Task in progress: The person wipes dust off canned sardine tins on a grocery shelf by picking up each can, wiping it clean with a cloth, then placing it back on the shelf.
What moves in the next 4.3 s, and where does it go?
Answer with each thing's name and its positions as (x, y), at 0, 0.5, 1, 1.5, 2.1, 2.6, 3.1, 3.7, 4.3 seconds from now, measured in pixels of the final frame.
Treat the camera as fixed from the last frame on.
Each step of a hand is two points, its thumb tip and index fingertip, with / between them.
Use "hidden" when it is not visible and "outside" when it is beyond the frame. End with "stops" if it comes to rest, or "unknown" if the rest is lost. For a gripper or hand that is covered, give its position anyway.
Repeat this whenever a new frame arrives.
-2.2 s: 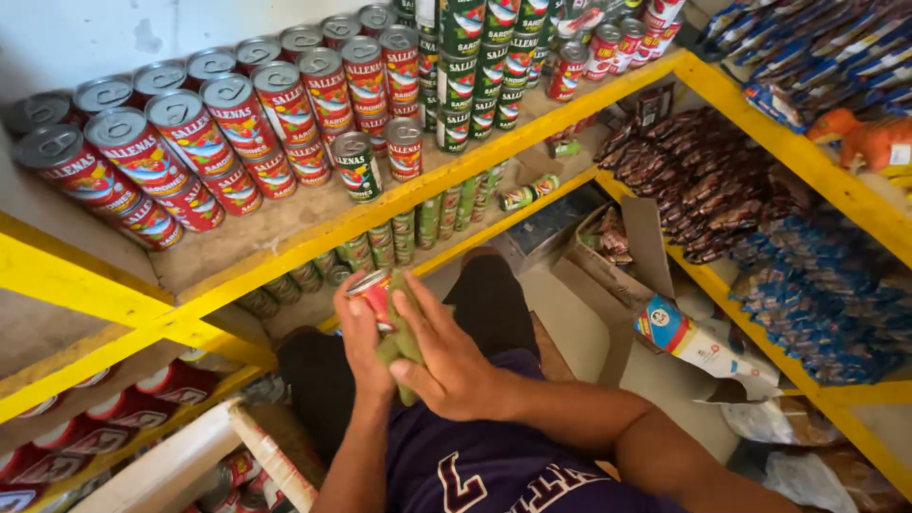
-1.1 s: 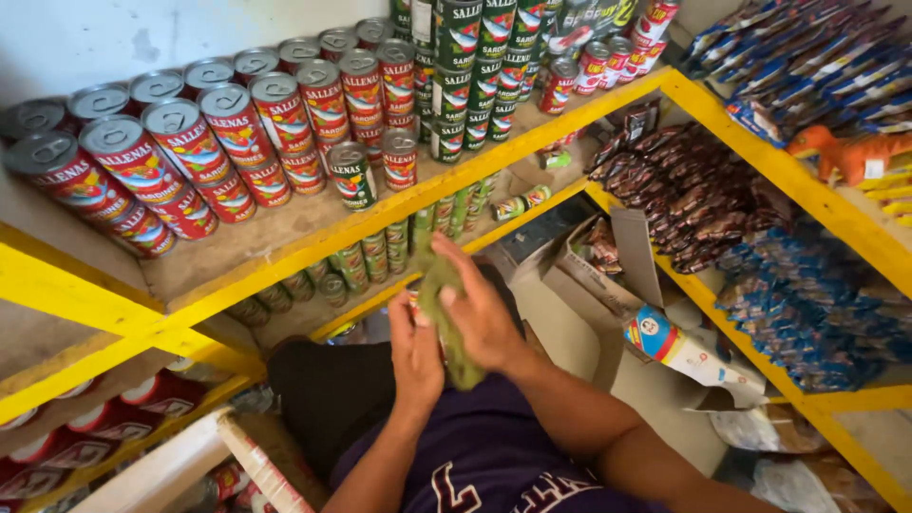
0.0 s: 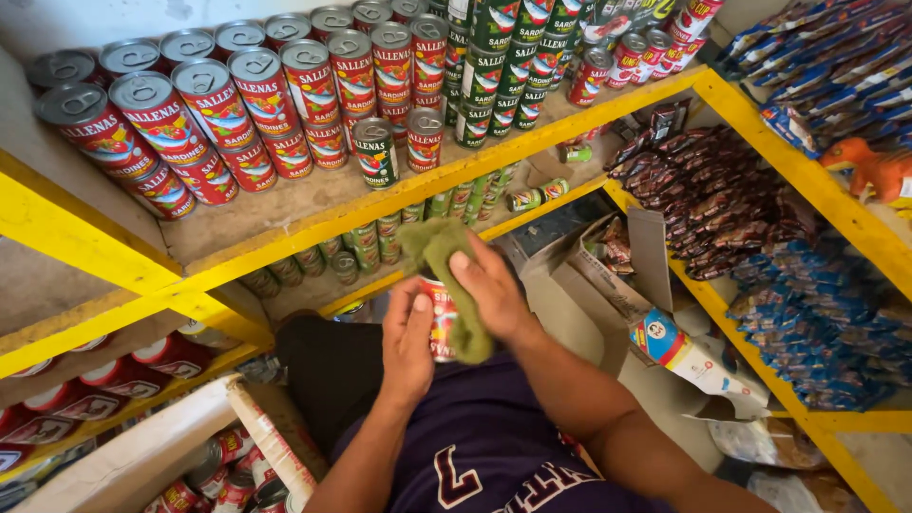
red sardine can: (440, 319) (438, 323) (440, 325) (424, 307) (389, 294) (409, 314) (417, 328) (426, 328) (414, 304)
olive green cloth: (452, 278) (468, 296) (460, 293) (440, 286) (427, 298) (448, 306) (452, 314) (437, 287) (436, 299)
left hand: (421, 297)/(434, 282) (408, 311)/(455, 317) (410, 319)/(455, 320) (426, 316)/(418, 285) (404, 311)/(388, 274) (349, 307)/(398, 294) (420, 333)/(399, 316) (416, 326)/(425, 317) (419, 316)/(416, 284)
right hand: (456, 258)/(436, 234) (461, 293)/(443, 266) (457, 287)/(435, 249) (434, 266)/(436, 218) (443, 292)/(433, 243) (438, 338)/(438, 270) (441, 301)/(426, 283) (432, 280)/(417, 277) (431, 311)/(431, 236)

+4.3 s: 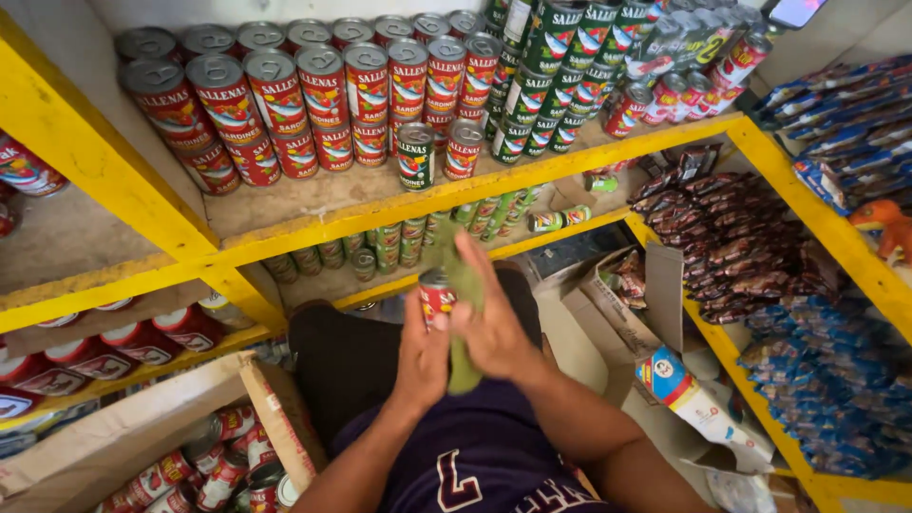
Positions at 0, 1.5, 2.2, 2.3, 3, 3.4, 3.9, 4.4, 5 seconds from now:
red sardine can: (437, 302) (420, 337) (409, 328) (415, 333) (417, 335) (439, 321) (440, 316) (454, 331) (452, 329)
olive green cloth: (462, 299) (471, 340) (454, 330) (459, 319) (465, 343) (477, 298) (461, 302) (452, 269) (453, 270)
left hand: (441, 314)/(440, 283) (411, 359)/(435, 311) (433, 355)/(421, 297) (436, 359)/(428, 303) (438, 360)/(438, 308) (415, 304)/(432, 272) (440, 317)/(431, 279) (439, 317)/(443, 281) (432, 315)/(442, 282)
right hand: (456, 310)/(463, 237) (469, 354)/(466, 320) (460, 349)/(459, 322) (461, 325)/(464, 304) (472, 350)/(467, 337) (498, 292)/(482, 255) (463, 281)/(436, 252) (476, 266)/(448, 245) (477, 259)/(445, 250)

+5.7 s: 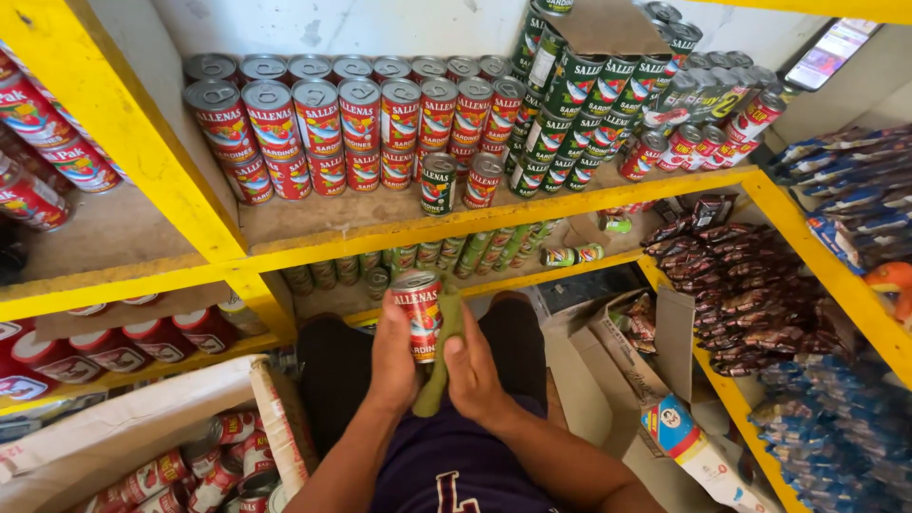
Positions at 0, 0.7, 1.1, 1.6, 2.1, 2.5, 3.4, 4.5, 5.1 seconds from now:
red sardine can: (418, 313) (365, 246) (293, 182) (255, 182) (242, 189) (236, 188) (236, 187) (244, 196) (244, 196)
olive green cloth: (442, 353) (446, 354) (453, 352) (455, 351) (458, 349) (463, 345) (470, 352) (511, 340) (530, 306)
green sardine can: (437, 184) (437, 184) (437, 184) (437, 184) (437, 184) (437, 184) (437, 184) (436, 182) (500, 294)
left hand: (396, 307)/(419, 283) (379, 253)/(342, 219) (305, 193)/(258, 158) (304, 208)/(255, 181) (318, 213)/(277, 180) (309, 204)/(266, 176) (258, 194)/(213, 178) (448, 192)/(424, 178) (497, 317)/(499, 268)
right hand: (457, 336)/(452, 288) (462, 310)/(440, 306) (470, 309)/(449, 304) (471, 309)/(450, 305) (473, 308)/(453, 304) (479, 305)/(458, 301) (485, 311)/(464, 304) (537, 306)/(517, 298) (507, 293)/(519, 262)

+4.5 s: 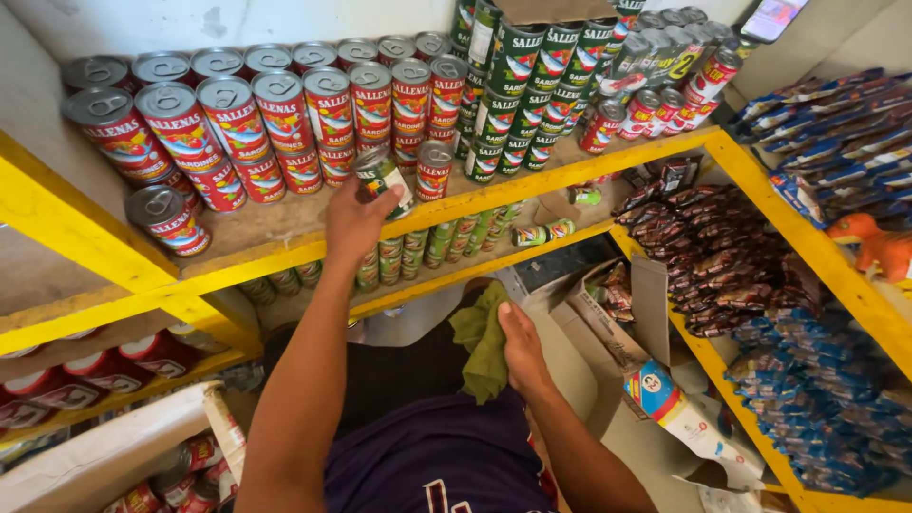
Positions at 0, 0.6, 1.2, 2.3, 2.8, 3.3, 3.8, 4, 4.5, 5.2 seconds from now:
olive green cloth: (482, 342) (495, 309) (530, 179) (521, 183) (517, 199) (523, 211) (410, 303) (416, 339) (441, 376) (443, 366)
green sardine can: (383, 185) (461, 301) (520, 170) (512, 159) stops
red sardine can: (433, 171) (433, 171) (433, 163) (400, 244) (392, 256) (385, 261) (397, 287) (409, 351) (416, 373) (417, 363)
left hand: (397, 195)/(369, 182) (462, 324)/(459, 272) (450, 184)/(414, 155) (407, 249)/(395, 231) (396, 260)/(385, 242) (383, 262)/(380, 245) (387, 285)/(408, 264) (388, 316)/(420, 305) (388, 350)/(434, 371) (409, 378)/(414, 352)
right hand: (504, 305)/(484, 297) (470, 299)/(480, 263) (513, 168)/(555, 144) (507, 166)/(550, 147) (510, 177)/(540, 166) (521, 185)/(552, 179) (408, 324)/(407, 267) (408, 327)/(414, 277) (428, 373)/(429, 338) (440, 336)/(435, 318)

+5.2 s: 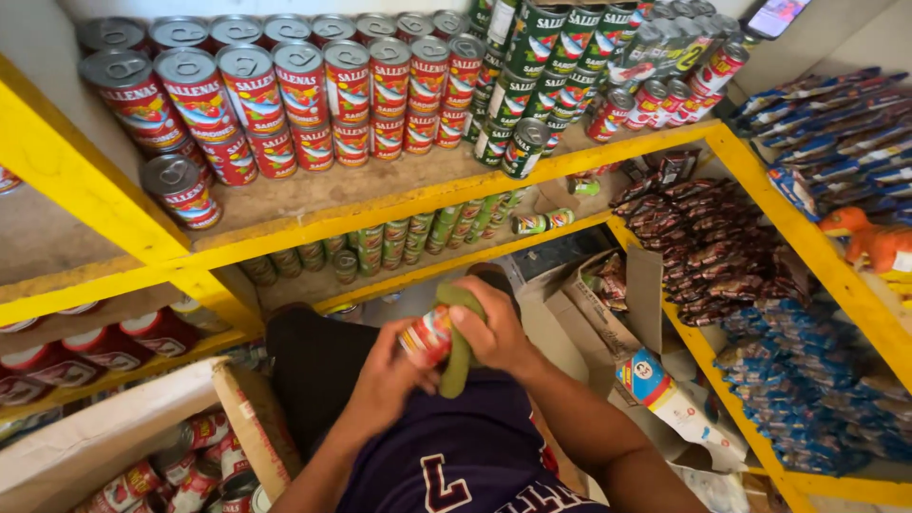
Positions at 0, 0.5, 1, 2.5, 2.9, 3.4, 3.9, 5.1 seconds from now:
olive green cloth: (457, 339) (400, 344) (398, 343) (456, 359) (458, 324) (471, 344) (488, 334) (504, 291)
red sardine can: (429, 338) (384, 292) (379, 288) (412, 351) (426, 323) (430, 350) (454, 345) (474, 314)
left hand: (423, 351)/(427, 327) (372, 301)/(383, 276) (354, 292)/(365, 267) (413, 326)/(446, 322) (413, 324)/(422, 316) (424, 326)/(448, 336) (433, 339)/(468, 362) (480, 333)/(471, 305)
right hand: (456, 310)/(449, 293) (398, 343)/(419, 279) (397, 345)/(415, 274) (456, 341)/(457, 295) (461, 309)/(473, 293) (471, 323)/(473, 305) (489, 309)/(496, 300) (510, 296)/(508, 267)

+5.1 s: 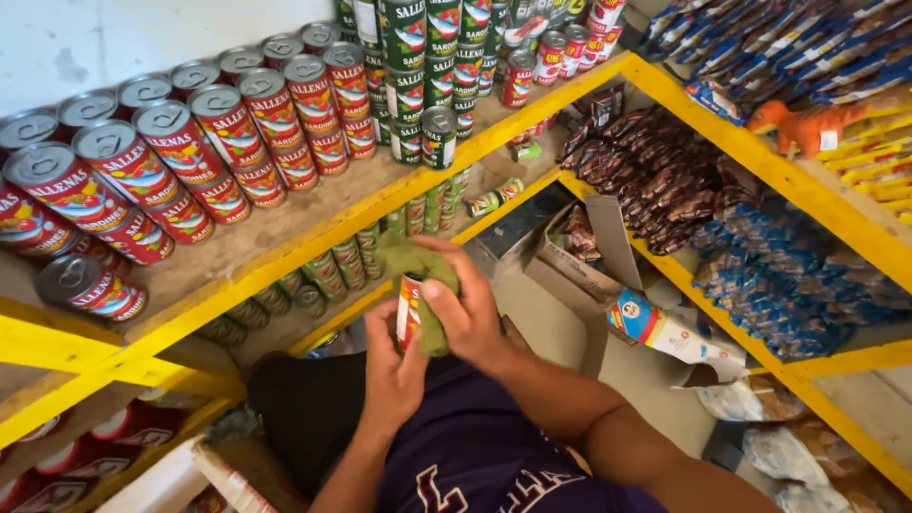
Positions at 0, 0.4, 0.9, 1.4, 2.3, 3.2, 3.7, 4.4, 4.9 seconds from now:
olive green cloth: (422, 285) (402, 268) (370, 297) (376, 311) (388, 340) (414, 303) (399, 289) (379, 348) (395, 310)
red sardine can: (410, 313) (423, 339) (357, 309) (347, 298) (344, 304) (392, 336) (401, 352) (350, 320) (388, 362)
left hand: (420, 330)/(407, 305) (409, 336)/(411, 304) (375, 311)/(349, 271) (363, 306)/(332, 278) (325, 326)/(313, 283) (368, 321)/(386, 283) (385, 336)/(373, 297) (343, 327)/(334, 289) (358, 330)/(378, 301)
right hand: (428, 288)/(419, 260) (428, 282)/(422, 238) (386, 321)/(383, 252) (388, 346)/(386, 279) (395, 373)/(392, 283) (414, 308)/(397, 267) (403, 297)/(383, 255) (388, 373)/(398, 299) (402, 320)/(400, 263)

